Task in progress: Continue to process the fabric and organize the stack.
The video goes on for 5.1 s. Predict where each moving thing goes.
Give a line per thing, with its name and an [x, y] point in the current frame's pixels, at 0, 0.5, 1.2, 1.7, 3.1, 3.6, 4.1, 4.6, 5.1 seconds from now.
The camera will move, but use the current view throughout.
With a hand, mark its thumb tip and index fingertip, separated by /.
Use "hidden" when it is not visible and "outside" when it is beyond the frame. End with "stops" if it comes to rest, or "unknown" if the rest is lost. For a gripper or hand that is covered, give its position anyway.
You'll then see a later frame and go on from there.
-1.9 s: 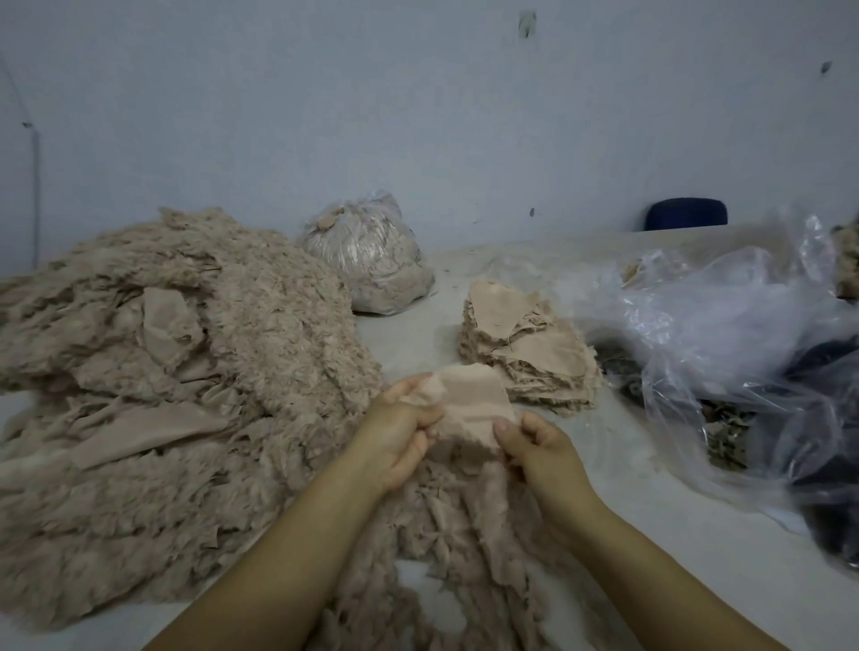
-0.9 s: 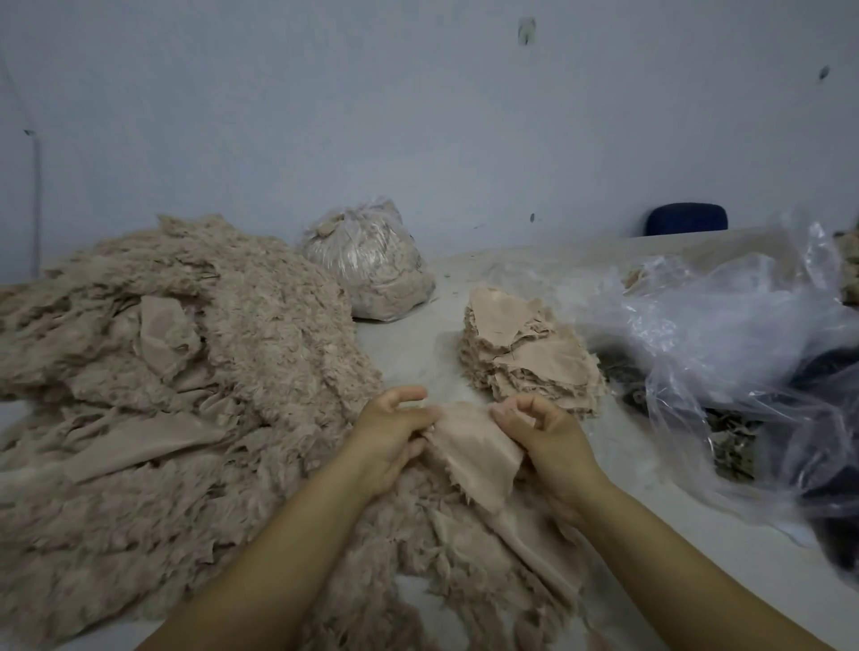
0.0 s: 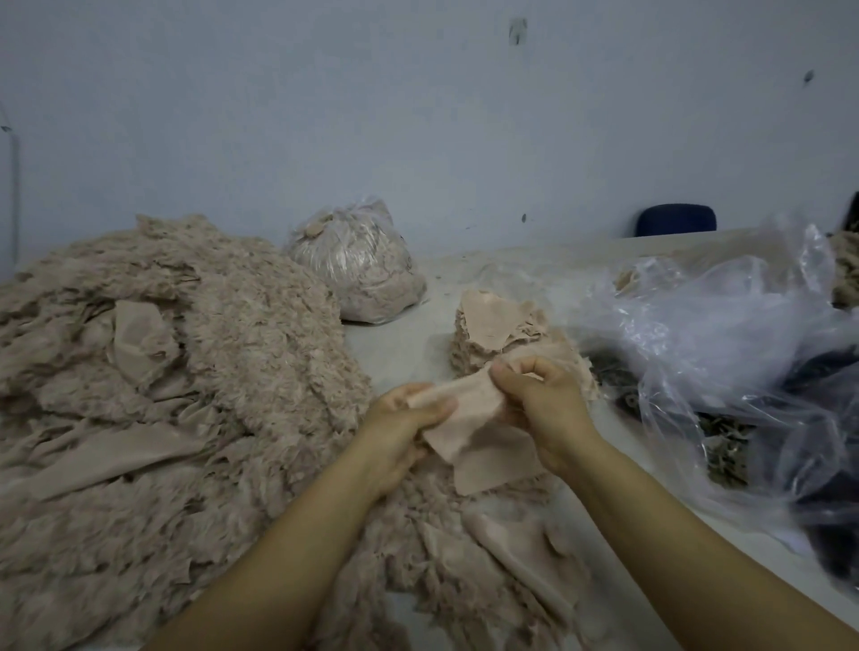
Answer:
tattered beige faux fur sheet: [429, 557] [429, 557] [429, 557] [429, 557] [386, 645] outside [393, 631] outside [433, 646]
beige cut fabric piece: [476, 427] [505, 451] hidden hidden hidden hidden hidden hidden hidden
beige cut fabric piece: [523, 557] [523, 557] [479, 484] [463, 441] [501, 440] stops
left hand: [458, 403]/[444, 393] [464, 440]/[460, 428] [484, 457]/[488, 437] [468, 392]/[481, 399] [407, 468]/[415, 469] [397, 485]/[400, 473] [361, 477]/[396, 478] [395, 544]/[367, 594] [392, 558]/[403, 570]
right hand: [489, 368]/[504, 376] [505, 482]/[550, 510] [496, 433]/[503, 427] [500, 406]/[467, 427] [447, 516]/[459, 509] [452, 500]/[441, 507] [467, 491]/[464, 490] [521, 454]/[518, 455] [546, 449]/[543, 439]

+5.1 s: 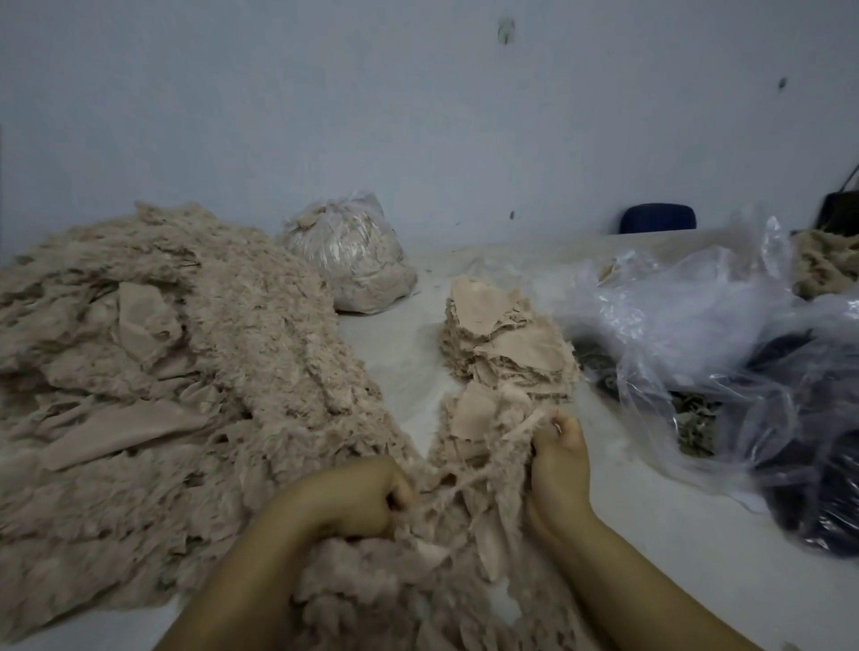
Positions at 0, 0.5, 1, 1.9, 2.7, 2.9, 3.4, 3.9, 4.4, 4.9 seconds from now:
tattered beige faux fur sheet: [429, 570] [435, 542] [422, 534] [431, 521] [446, 537] [459, 507] [459, 507] [459, 507] [446, 526] [467, 533]
beige cut fabric piece: hidden [445, 422] [411, 442] [460, 417] [437, 422] [454, 422] [491, 400] [495, 398] [510, 390] [510, 390]
beige cut fabric piece: hidden hidden hidden hidden hidden hidden hidden hidden [469, 453] [480, 427]
left hand: [387, 522]/[398, 531] [417, 402]/[426, 417] [399, 390]/[412, 391] [412, 392]/[412, 417] [404, 374]/[415, 393] [434, 373]/[443, 394] [475, 354]/[483, 378] [440, 385]/[428, 412] [486, 437]/[466, 455] [496, 437]/[492, 410]
right hand: [531, 421]/[528, 412] [487, 419]/[475, 434] [438, 463]/[470, 500] [485, 389]/[481, 407] [536, 412]/[532, 431] [501, 413]/[485, 447] [466, 376]/[454, 409] [497, 386]/[512, 381] [473, 393]/[494, 424] [501, 391]/[472, 384]

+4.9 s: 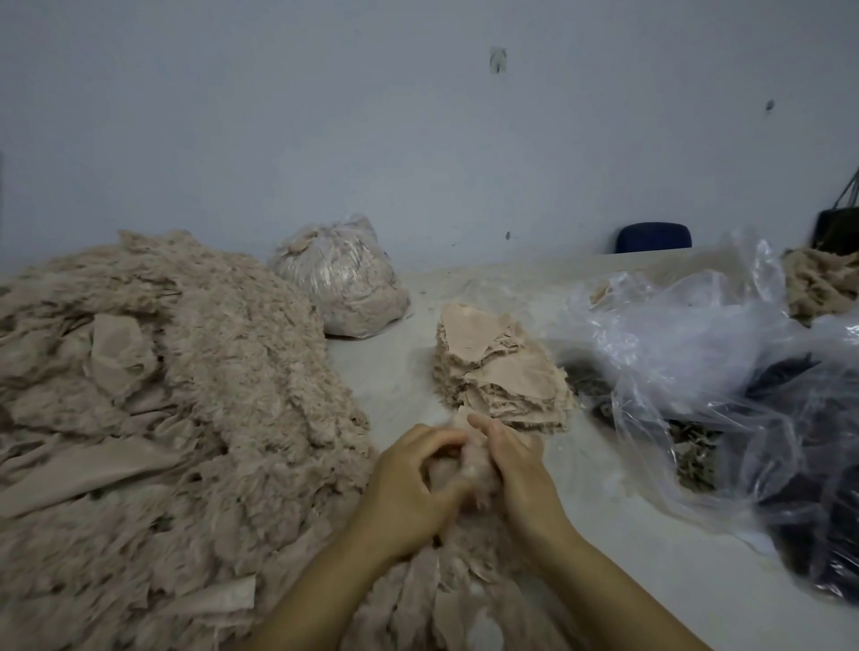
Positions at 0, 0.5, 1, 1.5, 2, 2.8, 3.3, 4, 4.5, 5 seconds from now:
tattered beige faux fur sheet: [450, 584] [433, 585] [426, 592] [420, 584] [425, 577] stops
beige cut fabric piece: [466, 463] [421, 469] [432, 485] [385, 453] [450, 417] [459, 443] [464, 453] [462, 448] [461, 454] [454, 444]
left hand: [482, 474]/[478, 446] [406, 443]/[424, 444] [435, 460]/[439, 450] [350, 423]/[367, 410] [426, 375]/[430, 401] [429, 438]/[438, 441] [436, 391]/[437, 402] [437, 403]/[445, 411] [448, 387]/[448, 408] [446, 407]/[443, 422]
right hand: [488, 424]/[459, 416] [453, 459]/[454, 475] [445, 463]/[436, 475] [444, 455]/[441, 478] [455, 401]/[460, 406] [476, 439]/[479, 453] [467, 457]/[470, 427] [465, 465]/[456, 433] [472, 466]/[456, 422] [469, 477]/[445, 449]

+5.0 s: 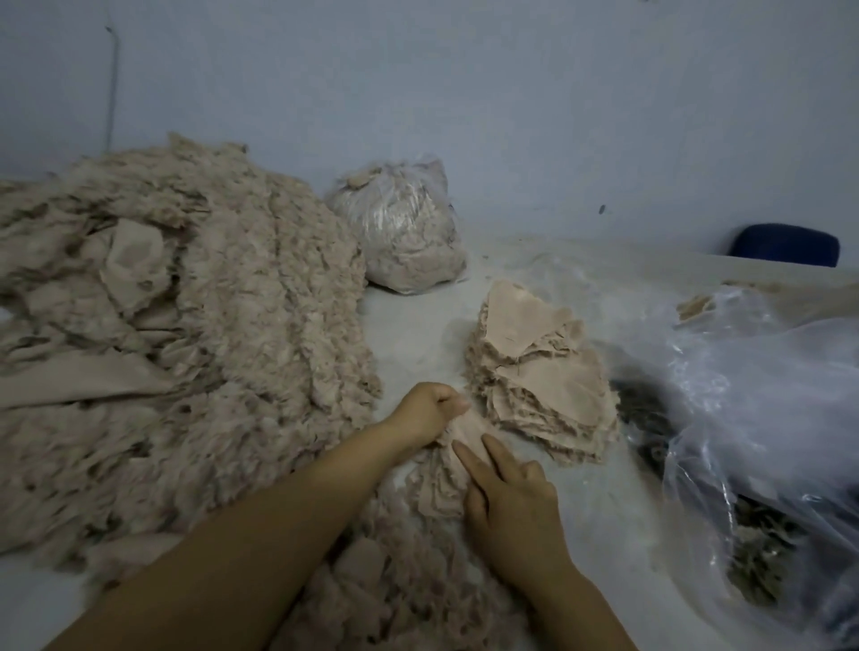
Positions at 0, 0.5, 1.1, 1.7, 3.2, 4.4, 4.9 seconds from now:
tattered beige faux fur sheet: [396, 577] [396, 577] [349, 650] [357, 635] [383, 637] outside outside
beige cut fabric piece: hidden hidden [378, 575] [411, 511] [470, 418] [475, 466] [475, 466]
beige cut fabric piece: hidden hidden hidden hidden hidden [334, 597] [406, 560]
left hand: [466, 398]/[458, 416] [441, 415]/[435, 432] [356, 505]/[377, 534] [361, 494]/[363, 510] [464, 389]/[445, 374] [403, 491]/[391, 528] [399, 564]/[432, 483]
right hand: [469, 486]/[452, 446] [475, 470]/[470, 432] [426, 574]/[429, 613] [468, 475]/[466, 496] [506, 422]/[505, 433] [413, 518]/[433, 566] [475, 480]/[463, 503]

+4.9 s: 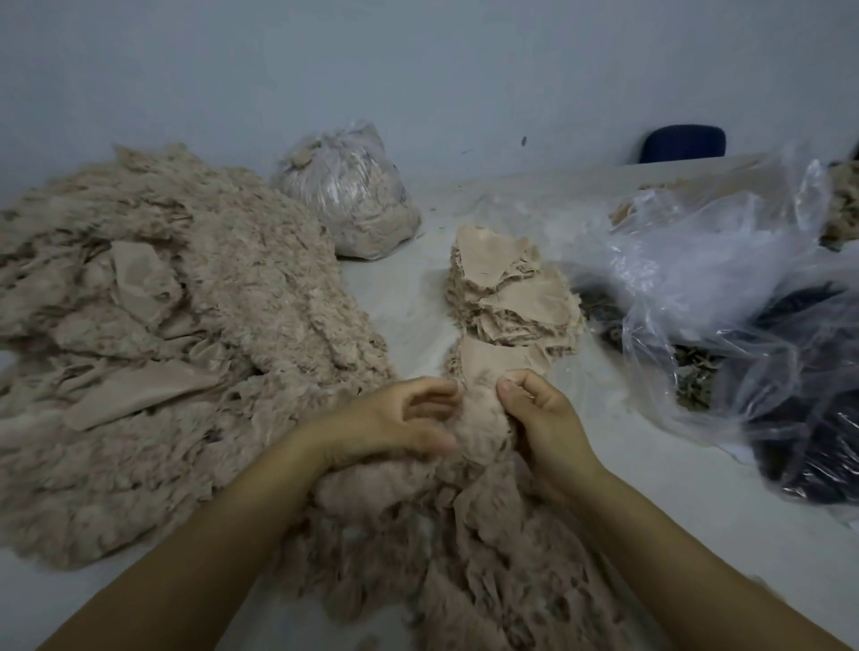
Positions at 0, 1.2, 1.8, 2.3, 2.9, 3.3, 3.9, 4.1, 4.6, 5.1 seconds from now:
tattered beige faux fur sheet: [443, 537] [423, 538] stops
beige cut fabric piece: [479, 423] [470, 369] [473, 368] [479, 350] [492, 355] [492, 355] [492, 355] [492, 355] hidden hidden
beige cut fabric piece: hidden [435, 500] [435, 500] [435, 500] [435, 509] [467, 478] [457, 419] [444, 448] [462, 365] [473, 364]
left hand: [462, 444]/[462, 393] [437, 353]/[431, 323] [440, 332]/[455, 351] [442, 309]/[447, 328] [414, 479]/[429, 469] [447, 437]/[446, 447] [460, 395]/[458, 412] [464, 398]/[463, 403] [441, 354]/[451, 360] [468, 341]/[455, 363]
right hand: [493, 382]/[491, 398] [489, 417]/[500, 412] [477, 369]/[489, 377] [495, 336]/[499, 352] [429, 475]/[424, 469] [426, 435]/[442, 438] [462, 403]/[460, 384] [458, 389]/[462, 386] [496, 322]/[495, 345] [490, 357]/[491, 367]

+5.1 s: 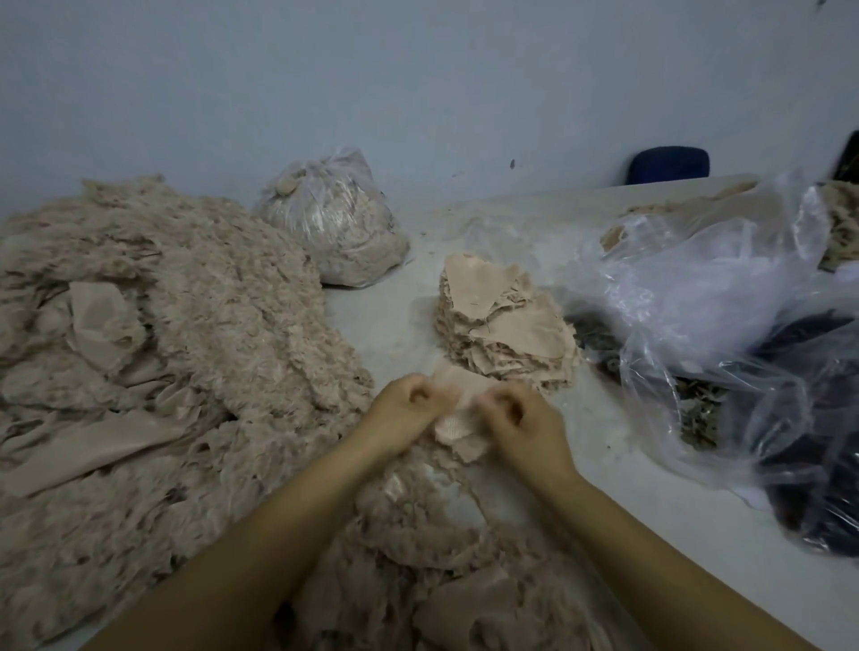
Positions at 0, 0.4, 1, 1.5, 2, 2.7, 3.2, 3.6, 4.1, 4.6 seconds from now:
tattered beige faux fur sheet: [423, 570] [400, 609] [410, 589] [399, 563] [350, 558] [367, 552] [382, 569] [396, 545] [403, 548] [409, 549]
beige cut fabric piece: hidden hidden hidden hidden hidden [389, 488] [433, 477] [441, 457] [466, 470] [440, 457]
left hand: [457, 379]/[444, 402] [402, 553]/[398, 535] [427, 453]/[404, 493] [383, 481]/[395, 441] [290, 399]/[274, 423] [335, 463]/[376, 465] [413, 435]/[409, 463] [402, 424]/[400, 437] [422, 412]/[426, 440] [430, 406]/[421, 450]
right hand: [481, 396]/[482, 407] [417, 552]/[428, 534] [465, 438]/[471, 454] [489, 470]/[521, 480] [462, 569]/[476, 570] [408, 540]/[431, 551] [444, 462]/[439, 447] [468, 413]/[467, 444] [485, 420]/[483, 432] [445, 443]/[454, 439]

